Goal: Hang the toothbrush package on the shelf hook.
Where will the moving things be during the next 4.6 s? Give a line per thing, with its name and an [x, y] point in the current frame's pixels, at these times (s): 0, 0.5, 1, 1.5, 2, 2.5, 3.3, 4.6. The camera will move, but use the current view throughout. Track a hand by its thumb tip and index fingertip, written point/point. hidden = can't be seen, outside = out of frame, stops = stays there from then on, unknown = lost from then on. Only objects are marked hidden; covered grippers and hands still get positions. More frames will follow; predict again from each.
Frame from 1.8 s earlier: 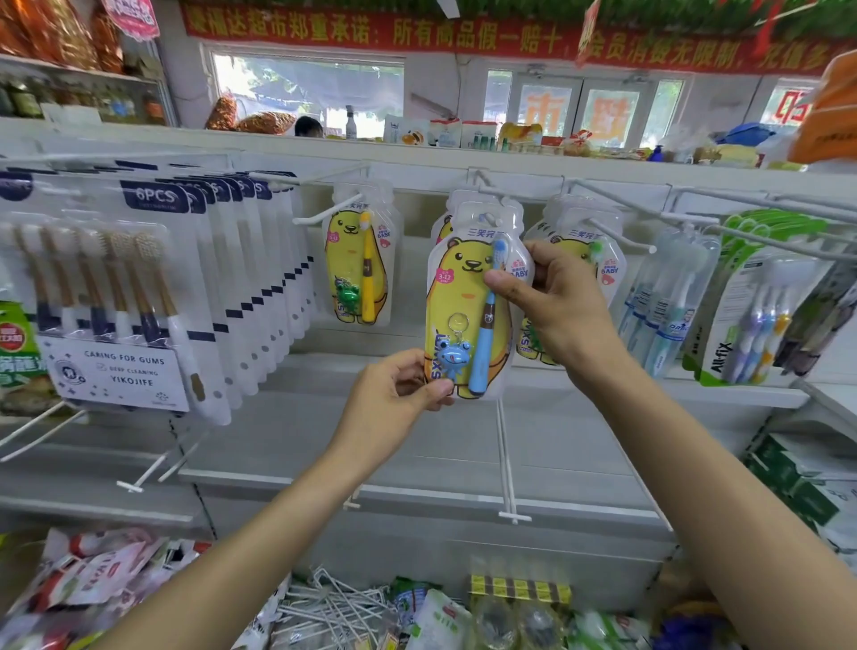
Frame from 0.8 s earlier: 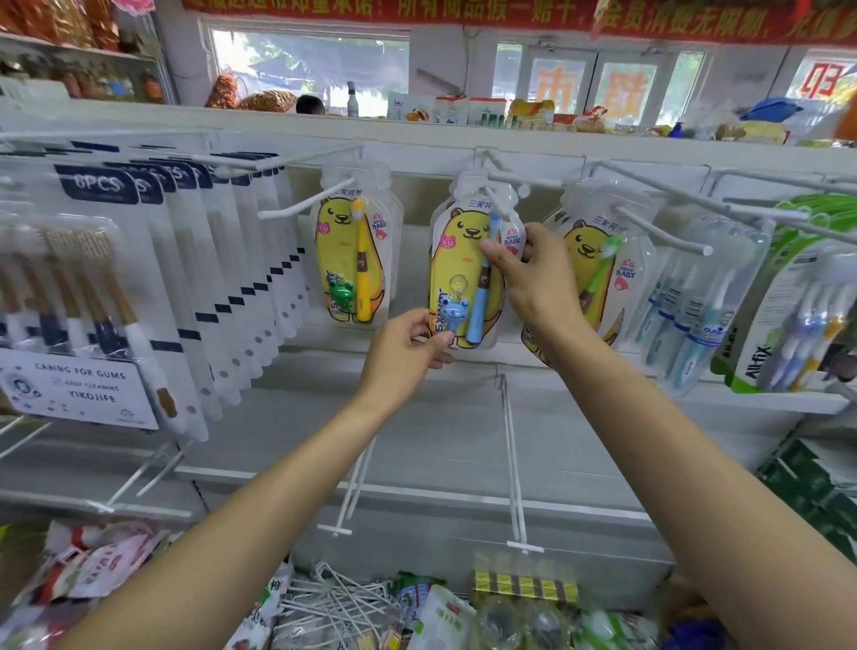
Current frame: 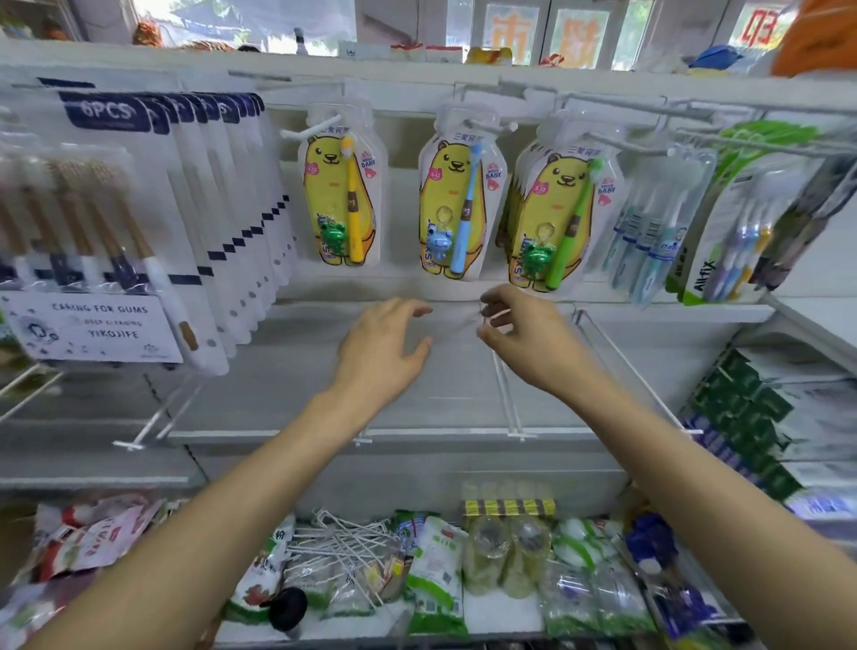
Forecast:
left hand: [424, 340]/[424, 311] [509, 403]/[511, 356] [815, 494]/[809, 437] outside outside outside outside outside
right hand: [482, 326]/[483, 301] [582, 412]/[594, 367] outside outside outside outside outside outside

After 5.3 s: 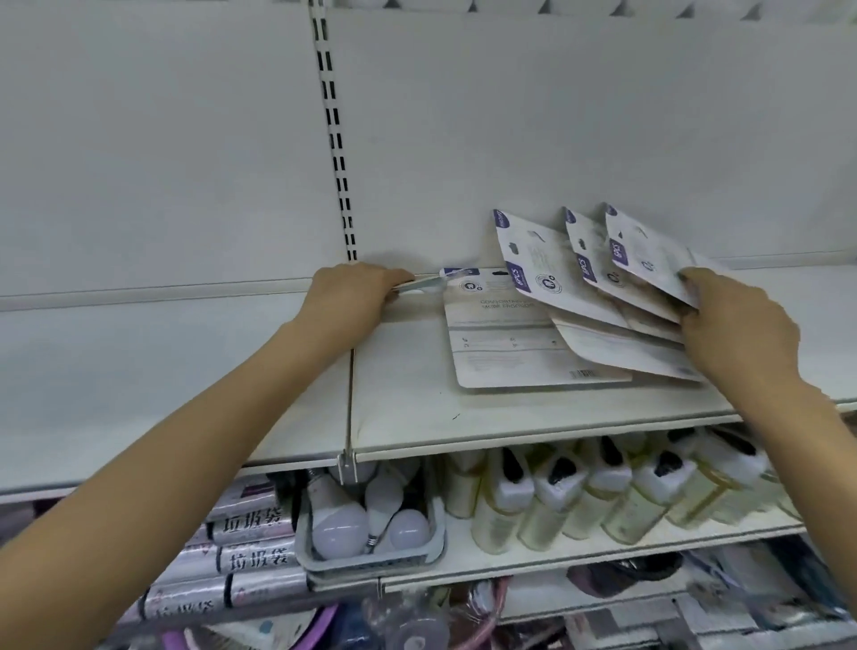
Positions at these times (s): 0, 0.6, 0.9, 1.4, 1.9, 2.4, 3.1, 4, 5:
yellow bear pack with blue toothbrush: [412, 283] [318, 291] [102, 350] outside hidden hidden hidden hidden hidden
white six-piece toothbrush pack: [662, 261] [577, 181] [299, 196] outside hidden hidden hidden hidden hidden
left hand: [375, 281]/[407, 278] [282, 310]/[297, 290] [40, 380]/[61, 353] outside unknown
right hand: [706, 318]/[686, 279] [642, 239]/[648, 189] [386, 242]/[351, 202] outside unknown

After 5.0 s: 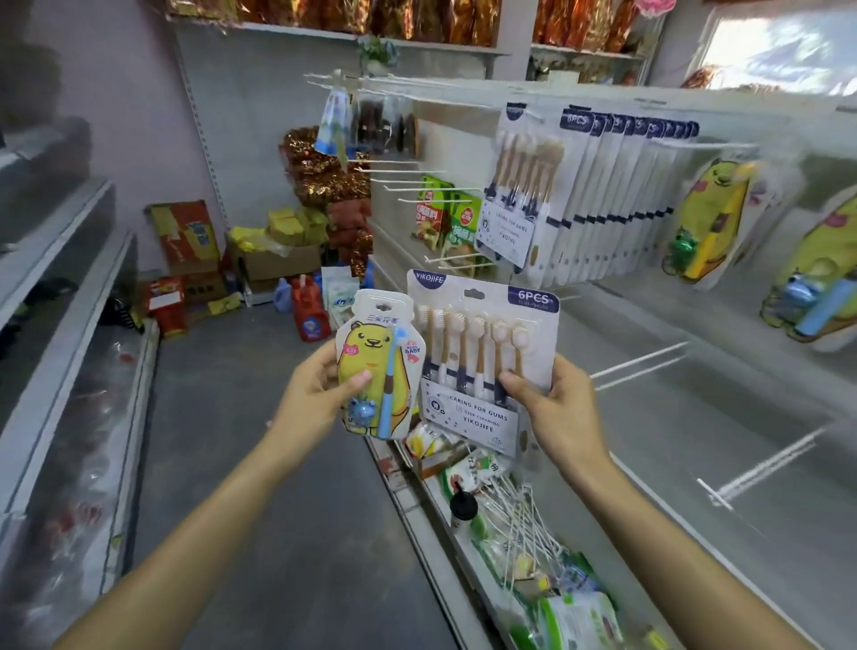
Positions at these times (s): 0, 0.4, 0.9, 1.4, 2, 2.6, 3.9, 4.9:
yellow bear pack with blue toothbrush: [378, 367] [388, 306] [398, 289] [401, 280] [401, 282] [400, 307] [436, 324] [646, 343]
white six-piece toothbrush pack: [479, 362] [476, 293] [496, 207] [500, 181] [507, 189] [515, 183] stops
left hand: [370, 374]/[371, 344] [379, 310]/[388, 287] [393, 292]/[402, 278] [400, 278]/[409, 271] [391, 276]/[416, 279] [395, 311]/[406, 296] [432, 327]/[447, 313] [595, 412]/[619, 392]
right hand: [504, 373]/[502, 359] [493, 307]/[495, 293] [512, 220]/[520, 208] [517, 181]/[521, 167] [522, 191]/[532, 183] [521, 185]/[536, 198] [534, 246]/[556, 247] [674, 307]/[709, 291]

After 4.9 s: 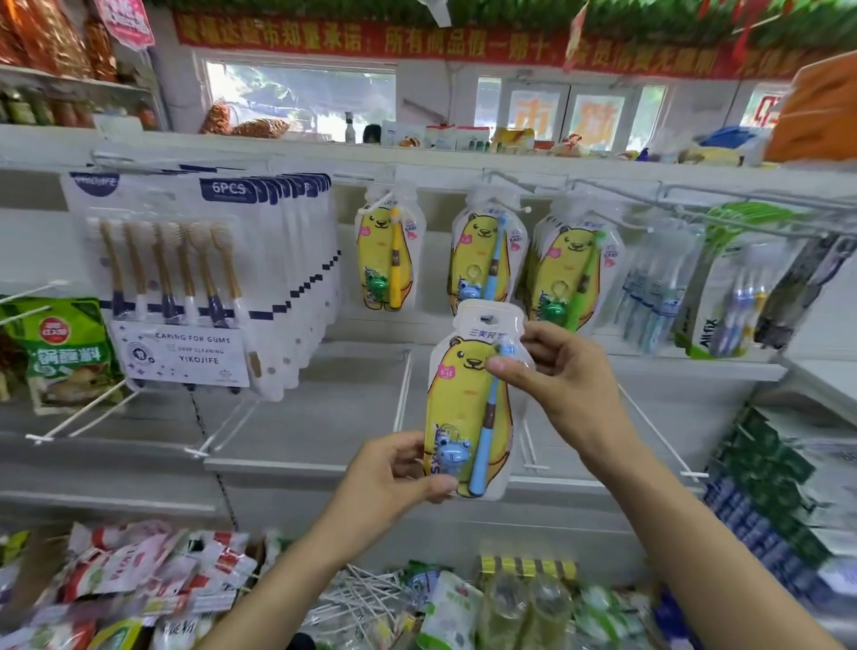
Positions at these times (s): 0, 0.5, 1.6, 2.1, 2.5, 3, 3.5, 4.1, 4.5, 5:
yellow bear pack with blue toothbrush: [474, 402] [501, 348] [498, 288] [486, 265] [488, 261] [483, 260] [483, 260] [483, 260] hidden hidden
left hand: [457, 484]/[456, 449] [476, 433]/[476, 409] [480, 356]/[481, 338] [471, 323]/[469, 309] [478, 317]/[477, 309] [448, 352]/[447, 352] [456, 405]/[456, 361] [695, 541]/[700, 482] outside outside
right hand: [493, 366]/[492, 336] [536, 302]/[527, 290] [518, 237]/[515, 235] [502, 224]/[501, 227] [500, 222]/[504, 231] [492, 309]/[497, 308] [538, 406]/[538, 377] [810, 596]/[816, 521] outside outside

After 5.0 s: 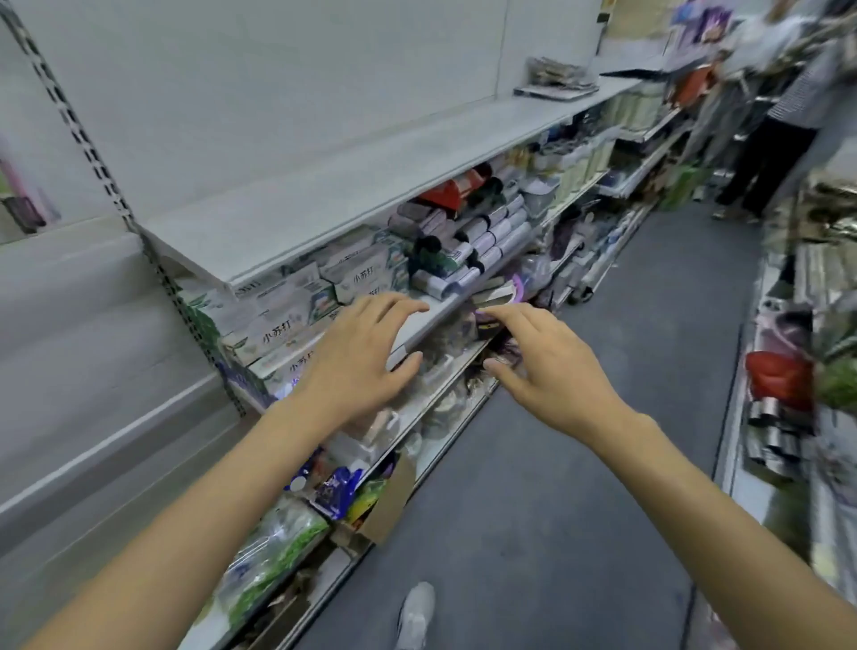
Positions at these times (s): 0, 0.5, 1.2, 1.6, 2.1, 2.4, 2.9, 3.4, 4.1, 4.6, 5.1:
white six-piece toothbrush pack: hidden hidden [568, 72] [568, 72] [568, 72] [568, 72] [568, 72] [569, 66] [579, 55] [587, 25] [557, 33]
white six-piece toothbrush pack: hidden hidden [562, 73] [562, 73] [562, 73] [562, 73] [562, 73] [565, 67] [581, 61] [586, 23] [589, 38]
left hand: [415, 352]/[418, 309] [502, 233]/[510, 205] [578, 175]/[582, 158] [600, 142]/[601, 128] [585, 92]/[586, 79] [573, 76]/[572, 60] [547, 71]/[542, 48] [557, 61]/[545, 51] [568, 57]/[573, 50] [568, 34]/[572, 23] [569, 54]/[580, 39]
right hand: [489, 359]/[489, 309] [551, 250]/[558, 218] [619, 185]/[620, 164] [633, 153]/[633, 134] [612, 111]/[613, 96] [608, 86]/[609, 70] [595, 78]/[590, 64] [587, 75]/[579, 67] [598, 64]/[592, 59] [600, 38]/[596, 38] [580, 41]/[576, 45]

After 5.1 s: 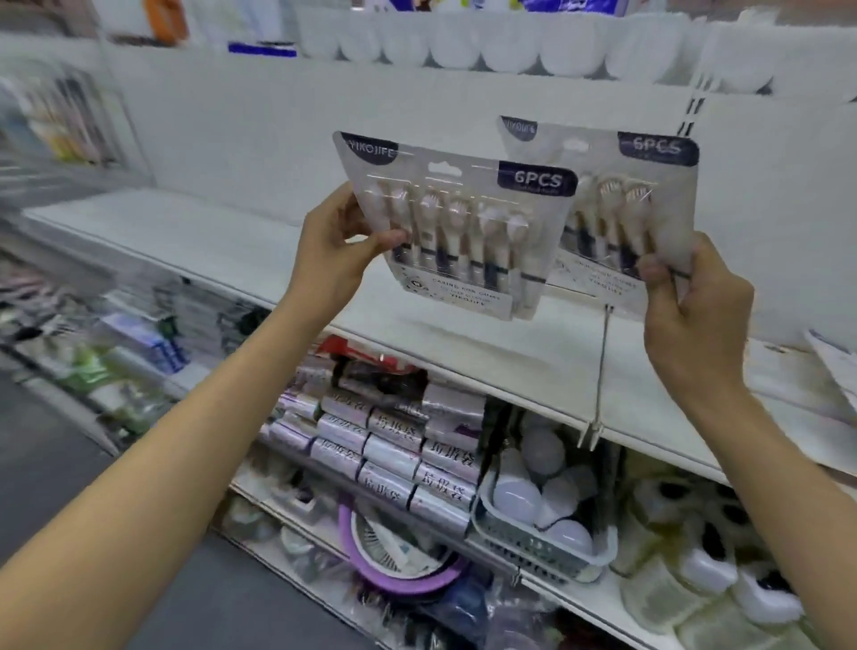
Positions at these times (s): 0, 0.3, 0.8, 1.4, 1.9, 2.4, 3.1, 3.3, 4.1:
white six-piece toothbrush pack: [613, 214] [344, 200] outside outside outside outside outside outside outside
white six-piece toothbrush pack: [453, 225] [135, 241] outside outside outside outside outside outside outside
left hand: [407, 238]/[393, 211] [112, 252]/[71, 224] outside outside outside outside outside outside outside
right hand: [650, 259]/[651, 266] [365, 235]/[367, 238] outside/[4, 251] outside outside outside outside outside outside

